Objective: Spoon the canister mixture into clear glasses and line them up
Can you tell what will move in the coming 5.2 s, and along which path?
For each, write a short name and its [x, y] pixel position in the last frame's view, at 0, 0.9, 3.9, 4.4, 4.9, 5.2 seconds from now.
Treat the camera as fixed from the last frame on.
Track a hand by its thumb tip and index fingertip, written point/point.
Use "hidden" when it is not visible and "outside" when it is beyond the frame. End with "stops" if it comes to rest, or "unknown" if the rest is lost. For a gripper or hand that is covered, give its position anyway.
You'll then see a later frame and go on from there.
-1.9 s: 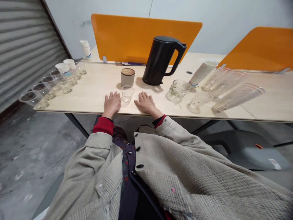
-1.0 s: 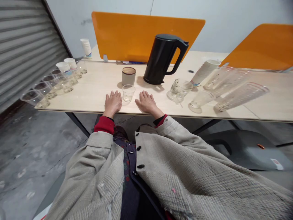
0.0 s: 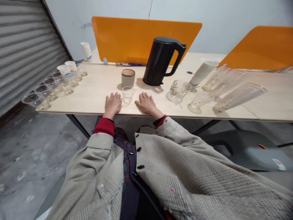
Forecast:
clear plastic cup: [128, 95] [128, 95] [64, 97] [60, 95] stops
right hand: [136, 101]/[140, 94] [136, 101]/[140, 94] [66, 104]/[70, 94] [68, 107]/[72, 94] [110, 110]/[111, 99] [148, 107]/[152, 101]

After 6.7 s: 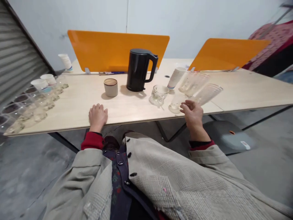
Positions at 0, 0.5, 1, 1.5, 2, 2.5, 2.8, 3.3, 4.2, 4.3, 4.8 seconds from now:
clear plastic cup: hidden hidden [179, 102] [178, 101] [177, 100] [177, 101] [184, 97] [134, 99] [109, 102] stops
right hand: [180, 105]/[185, 102] [185, 104]/[187, 97] [182, 101]/[180, 101] [181, 100]/[179, 101] [181, 101]/[183, 102] [183, 100]/[184, 102] [189, 97]/[190, 97] [139, 101]/[139, 103] [113, 101]/[111, 103] [113, 100]/[110, 102] [114, 102]/[109, 100]

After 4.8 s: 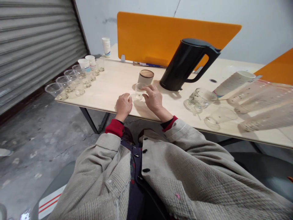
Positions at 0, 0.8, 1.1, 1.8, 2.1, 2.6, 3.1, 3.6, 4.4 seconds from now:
right hand: [145, 94]/[140, 90] [152, 101]/[153, 94] [158, 103]/[158, 97] [162, 105]/[163, 99] [163, 105]/[164, 100] [158, 95]/[158, 91] [167, 97]/[169, 91] [227, 94]/[229, 88] [217, 95]/[217, 94]

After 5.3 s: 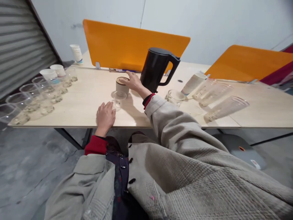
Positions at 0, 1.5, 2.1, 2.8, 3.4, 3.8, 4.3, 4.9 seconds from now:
grey ceramic canister: [122, 87] [125, 108] [120, 109] [122, 110] [120, 108] [120, 108] [121, 109] [123, 109]
round wooden lid: [122, 81] [126, 100] [121, 103] [146, 96] [149, 111] stops
long gold spoon: hidden hidden hidden hidden hidden [181, 97] [186, 89] [129, 103]
left hand: [114, 110]/[113, 104] [117, 111]/[114, 103] [124, 118]/[116, 102] stops
right hand: [117, 80]/[124, 72] [120, 106]/[123, 93] [115, 110]/[123, 97] [139, 98]/[144, 93] [178, 96]/[187, 91] [185, 95]/[189, 97] [198, 87]/[189, 88] [132, 100]/[130, 106]

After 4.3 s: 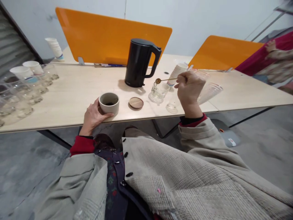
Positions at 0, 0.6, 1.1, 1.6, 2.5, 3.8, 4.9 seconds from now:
grey ceramic canister: [109, 105] [110, 105] [110, 105] [110, 105] [109, 104] [110, 106] [127, 94]
round wooden lid: [136, 103] [136, 103] [136, 103] [136, 103] [136, 103] [116, 94] [128, 85]
long gold spoon: [168, 79] [114, 97] [118, 87] [114, 88] hidden hidden hidden
left hand: [113, 113]/[103, 98] [113, 114]/[103, 97] [114, 114]/[103, 97] [113, 114]/[102, 97] [113, 113]/[103, 98] [113, 115]/[103, 98] [100, 107]/[97, 99]
right hand: [177, 77]/[171, 79] [116, 94]/[115, 100] [124, 75]/[128, 81] [118, 79]/[119, 86] unknown

